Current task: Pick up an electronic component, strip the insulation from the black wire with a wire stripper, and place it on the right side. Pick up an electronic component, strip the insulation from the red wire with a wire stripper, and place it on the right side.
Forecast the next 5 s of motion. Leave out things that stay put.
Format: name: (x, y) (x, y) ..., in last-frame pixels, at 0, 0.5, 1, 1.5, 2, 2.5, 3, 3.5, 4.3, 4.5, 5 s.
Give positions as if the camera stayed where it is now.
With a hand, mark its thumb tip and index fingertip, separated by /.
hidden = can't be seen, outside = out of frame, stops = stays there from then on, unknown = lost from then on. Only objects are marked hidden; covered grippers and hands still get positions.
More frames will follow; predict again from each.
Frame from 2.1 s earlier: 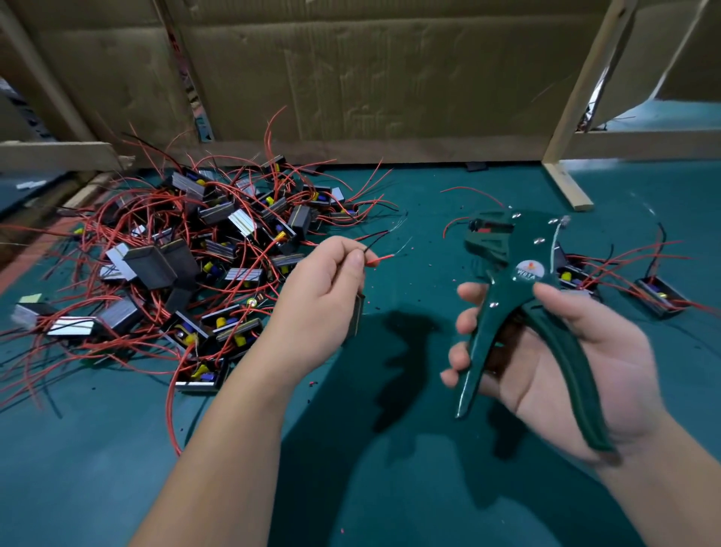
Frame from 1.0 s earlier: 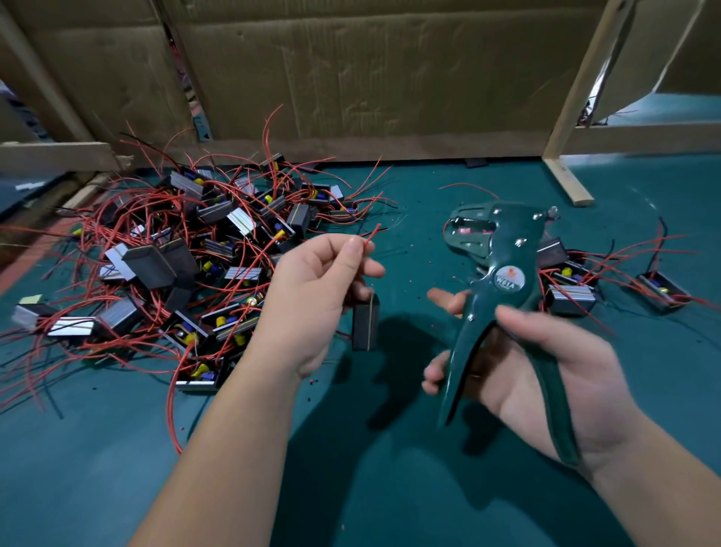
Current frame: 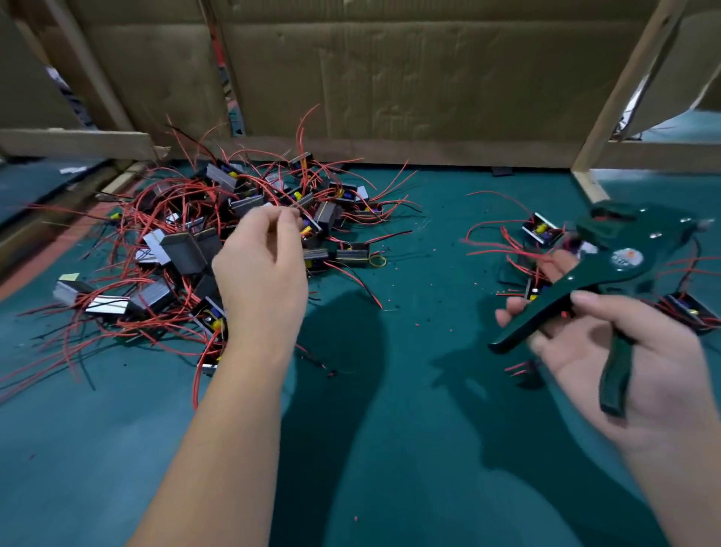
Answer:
green wire stripper: (614, 271) (596, 278) (576, 285) (568, 288) (499, 320) (551, 290) (518, 315) (530, 303) (515, 321) (522, 318) (492, 330)
black component with wires: (305, 226) (308, 220) (472, 272) (486, 261) (417, 283) (400, 319) (380, 323) (389, 327) (419, 316) (427, 313) (449, 305)
left hand: (282, 212)/(302, 212) (309, 238)/(313, 240) (425, 273)/(429, 267) (483, 304)/(469, 265) (370, 224)/(359, 212) (425, 253)/(439, 252) (418, 251)/(422, 258) (394, 230)/(411, 268) (424, 261)/(427, 288) (425, 247)/(422, 281) (335, 201)/(410, 202)
right hand: (574, 298)/(555, 253) (545, 316)/(533, 265) (559, 310)/(471, 263) (564, 343)/(473, 281) (496, 376)/(419, 320) (553, 320)/(461, 281) (519, 327)/(435, 325) (541, 307)/(475, 314) (520, 342)/(461, 355) (501, 316)/(486, 357) (494, 390)/(426, 332)

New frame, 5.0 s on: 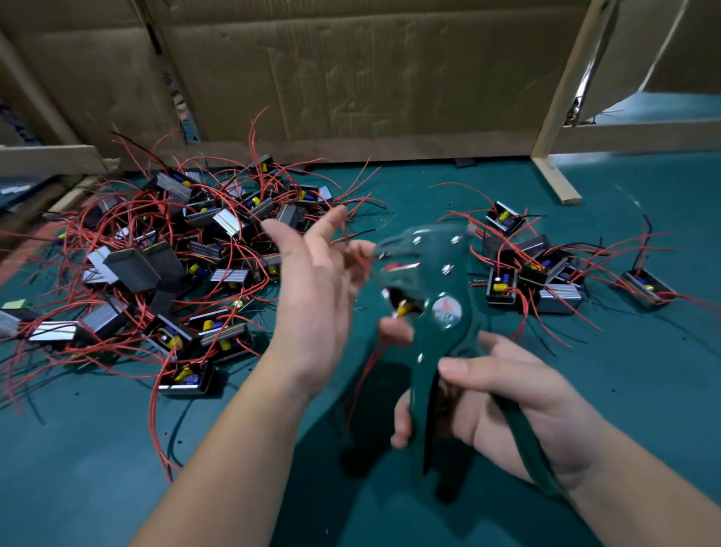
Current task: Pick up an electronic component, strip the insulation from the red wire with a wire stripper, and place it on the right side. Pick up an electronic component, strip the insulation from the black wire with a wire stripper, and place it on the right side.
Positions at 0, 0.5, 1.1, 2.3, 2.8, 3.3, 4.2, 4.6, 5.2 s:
green wire stripper: (444, 325) (536, 276) (510, 277) (488, 288) (517, 275) (548, 260) (507, 279) (530, 266) (535, 266)
black component with wires: hidden hidden hidden (378, 317) (427, 316) (483, 314) hidden hidden hidden
black component with wires: hidden hidden hidden hidden (428, 296) (371, 332) (399, 361) (373, 367) (379, 365)
left hand: (280, 204)/(363, 199) (280, 279)/(255, 245) (351, 240)/(391, 249) (364, 282)/(352, 295) (399, 261)/(400, 228) (411, 271)/(420, 296) (419, 296)/(416, 307) (410, 273)/(406, 291) (416, 265)/(412, 279)
right hand: (443, 388)/(383, 332) (480, 315)/(499, 300) (534, 319)/(426, 272) (475, 339)/(418, 292) unknown

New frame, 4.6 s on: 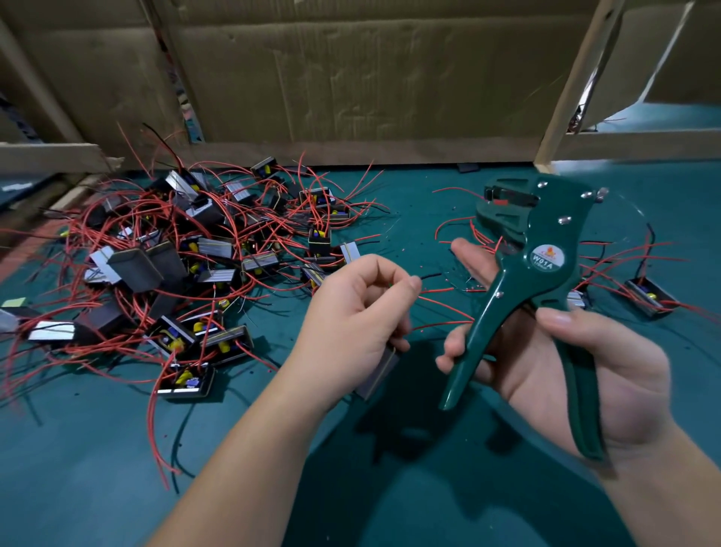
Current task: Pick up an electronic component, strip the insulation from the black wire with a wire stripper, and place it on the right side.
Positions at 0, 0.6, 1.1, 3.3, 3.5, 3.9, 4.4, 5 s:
green wire stripper: (539, 274) (543, 275) (566, 264) hidden (470, 328) (490, 311) (459, 333) (520, 286)
black component with wires: (377, 372) (384, 371) (361, 361) (334, 328) (337, 331) (359, 324) (409, 297) (465, 265)
left hand: (415, 278)/(411, 297) (422, 270)/(418, 284) (405, 274)/(402, 284) (355, 239)/(357, 248) (361, 242)/(363, 252) (379, 254)/(380, 263) (347, 246)/(361, 251) (352, 297)/(355, 282)
right hand: (552, 326)/(450, 250) (554, 327)/(453, 248) (578, 310)/(475, 239) unknown

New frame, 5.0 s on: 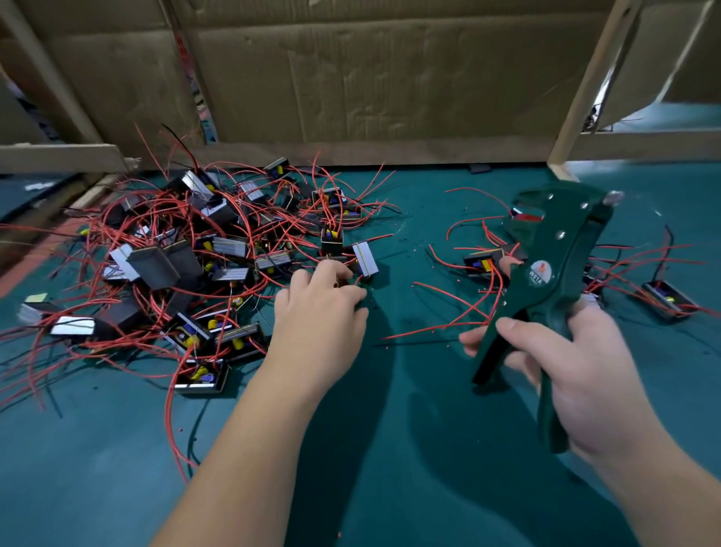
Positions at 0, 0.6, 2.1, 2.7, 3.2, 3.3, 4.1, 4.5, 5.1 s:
green wire stripper: (535, 288) (537, 286) (523, 301) (528, 294) (529, 305) (517, 303) (548, 282) (496, 319) (492, 311)
black component with wires: (365, 259) (354, 230) (451, 308) (353, 294) (379, 303) (395, 315) (353, 316) (346, 310) (337, 303)
left hand: (364, 297)/(367, 282) (355, 269)/(347, 230) (445, 283)/(443, 281) (372, 241)/(387, 239) (423, 298)/(425, 305) (439, 311)/(441, 321) (397, 260)/(406, 265) (388, 257)/(389, 266) (364, 242)/(377, 252)
right hand: (485, 322)/(496, 296) (499, 330)/(486, 274) (500, 319)/(422, 278) (541, 330)/(439, 280) (525, 352)/(427, 293) (510, 358)/(428, 280) (551, 313)/(460, 258) (488, 347)/(412, 334) (505, 338)/(434, 323)

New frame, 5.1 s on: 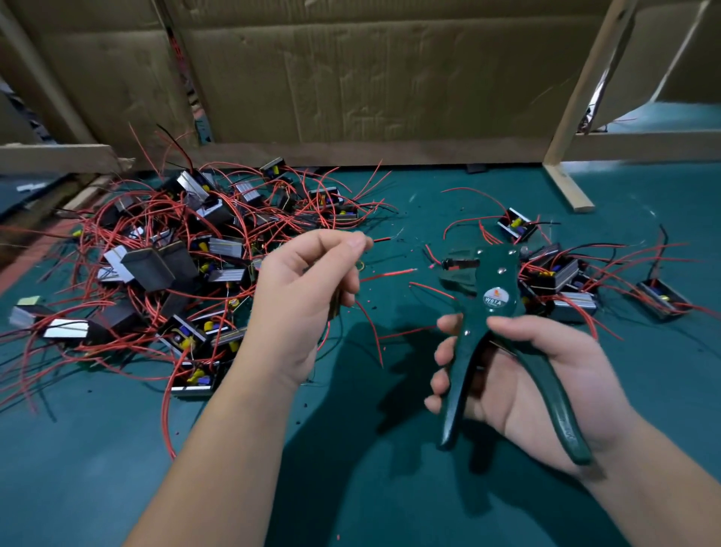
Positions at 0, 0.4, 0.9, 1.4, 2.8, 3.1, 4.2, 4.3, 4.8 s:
green wire stripper: (490, 311) (473, 328) (500, 323) (490, 320) (537, 287) (542, 295) (526, 308) (519, 311) (502, 330)
black component with wires: (335, 305) (332, 291) (329, 275) (335, 279) (484, 261) (484, 261) (484, 261) (484, 261) hidden
black component with wires: hidden hidden hidden hidden (363, 265) (407, 295) (396, 340) (401, 342) (392, 366)
left hand: (361, 242)/(375, 253) (364, 240)/(368, 252) (375, 248)/(380, 259) (392, 267)/(372, 268) (379, 264)/(352, 241) (425, 308)/(413, 272) (425, 289)/(431, 295) (434, 299)/(444, 311) (442, 309)/(435, 354)
right hand: (504, 338)/(432, 323) (471, 356)/(404, 350) (475, 338)/(463, 364) (482, 347)/(441, 351) (515, 321)/(463, 267) (548, 354)/(447, 287) (510, 361)/(435, 284) (499, 364)/(431, 284) (472, 388)/(426, 308)

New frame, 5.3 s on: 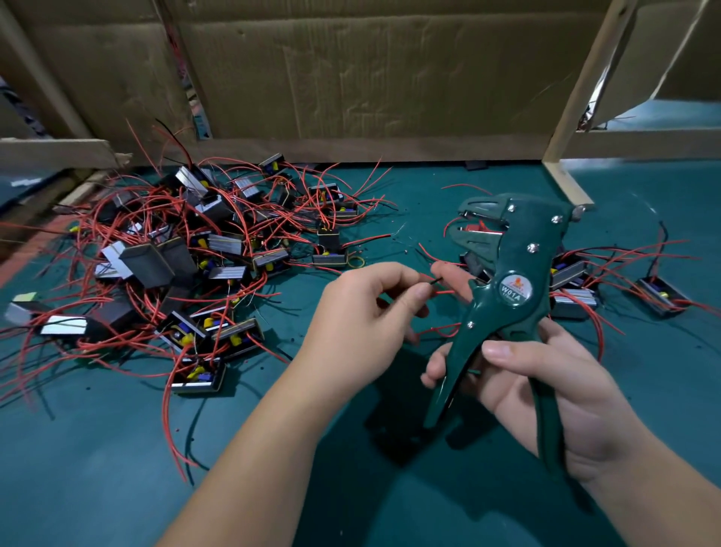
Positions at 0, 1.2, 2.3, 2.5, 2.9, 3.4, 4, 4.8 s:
green wire stripper: (507, 305) (520, 300) hidden hidden hidden (496, 324) (538, 288) (481, 325)
left hand: (428, 286)/(431, 302) (421, 265)/(431, 275) unknown
right hand: (472, 359)/(437, 281) (484, 354)/(452, 284) unknown

